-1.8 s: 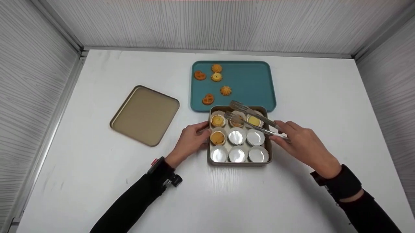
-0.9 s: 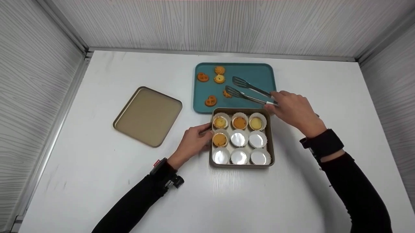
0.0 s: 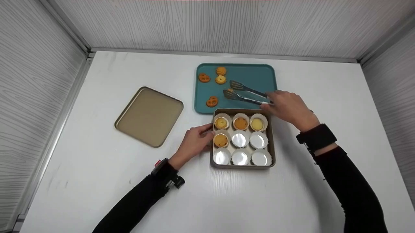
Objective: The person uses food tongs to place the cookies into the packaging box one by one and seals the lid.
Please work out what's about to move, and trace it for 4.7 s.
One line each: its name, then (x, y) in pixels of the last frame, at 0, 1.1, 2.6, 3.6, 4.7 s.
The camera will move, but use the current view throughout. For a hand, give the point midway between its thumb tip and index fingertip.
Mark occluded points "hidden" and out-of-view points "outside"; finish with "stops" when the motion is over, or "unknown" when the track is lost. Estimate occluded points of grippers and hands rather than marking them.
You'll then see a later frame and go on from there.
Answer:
metal food tongs: (258, 97) (262, 98) (277, 112) (277, 140) (274, 143)
golden flower-shaped cookie: (230, 93) (234, 91) (244, 102) (241, 132) (240, 138)
right hand: (261, 99) (266, 101) (284, 116) (285, 143) (280, 144)

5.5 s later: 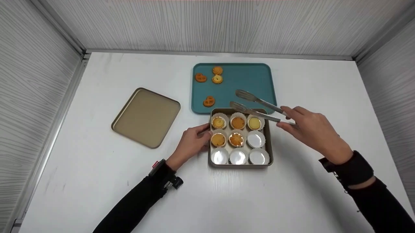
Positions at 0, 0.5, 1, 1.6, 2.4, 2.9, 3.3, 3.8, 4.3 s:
metal food tongs: (268, 112) (252, 89) (245, 87) (241, 86) (246, 88) (252, 92) (258, 96) (267, 108) (275, 122)
yellow swirl ring cookie: (217, 79) (217, 79) (217, 79) (217, 78) (221, 79) (227, 83) (231, 85) (238, 96) (244, 108)
right hand: (276, 116) (256, 93) (247, 93) (242, 92) (248, 94) (254, 97) (261, 100) (273, 113) (283, 127)

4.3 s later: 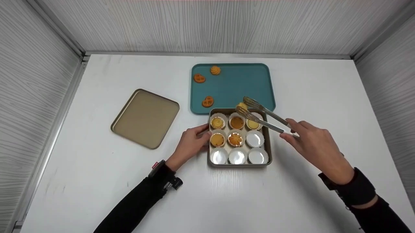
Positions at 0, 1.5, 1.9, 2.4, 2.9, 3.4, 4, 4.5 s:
metal food tongs: (273, 122) (290, 144) (288, 146) (286, 143) (270, 104) (258, 85) (246, 76) (241, 76)
yellow swirl ring cookie: (242, 108) (255, 134) (255, 137) stops
right hand: (281, 127) (299, 147) (297, 148) (293, 144) (280, 109) (265, 88) (251, 81) (245, 82)

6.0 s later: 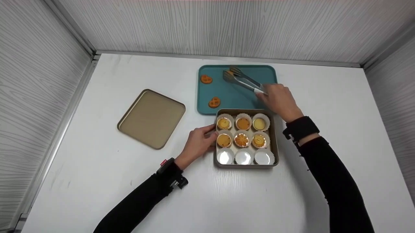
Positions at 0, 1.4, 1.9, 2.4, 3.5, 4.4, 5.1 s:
metal food tongs: (254, 85) (266, 101) (269, 109) (270, 117) (270, 151) (264, 156) (267, 130)
round ridged golden cookie: (230, 74) (238, 87) (240, 96) (240, 103) (228, 146) (224, 156) (224, 157)
right hand: (257, 92) (272, 109) (276, 118) (280, 125) (276, 153) (272, 156) (277, 135)

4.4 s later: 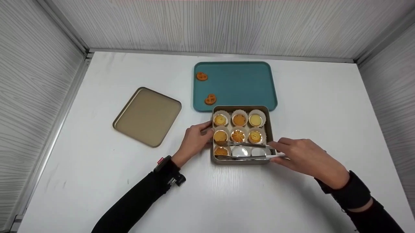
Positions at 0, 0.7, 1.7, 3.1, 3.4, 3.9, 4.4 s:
metal food tongs: (261, 151) (263, 125) (232, 81) (228, 81) (233, 83) (248, 88) (255, 95)
brown pretzel-shaped cookie: (202, 76) (202, 76) (202, 76) (205, 74) (212, 77) (225, 80) (231, 87)
right hand: (268, 151) (273, 130) (239, 85) (234, 87) (240, 90) (255, 95) (263, 102)

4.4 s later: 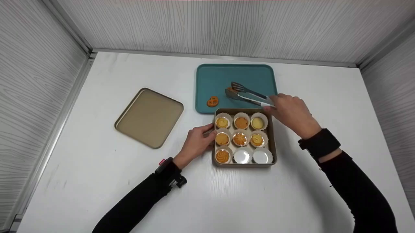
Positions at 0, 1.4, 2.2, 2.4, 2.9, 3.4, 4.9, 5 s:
metal food tongs: (258, 98) (272, 106) (281, 129) (284, 134) (287, 147) (286, 154) (278, 121) (275, 115)
brown pretzel-shaped cookie: (233, 89) (241, 92) (246, 118) (247, 123) (246, 141) (244, 153) (242, 156) (242, 156)
right hand: (265, 105) (280, 115) (292, 135) (296, 140) (298, 150) (296, 154) (288, 126) (285, 120)

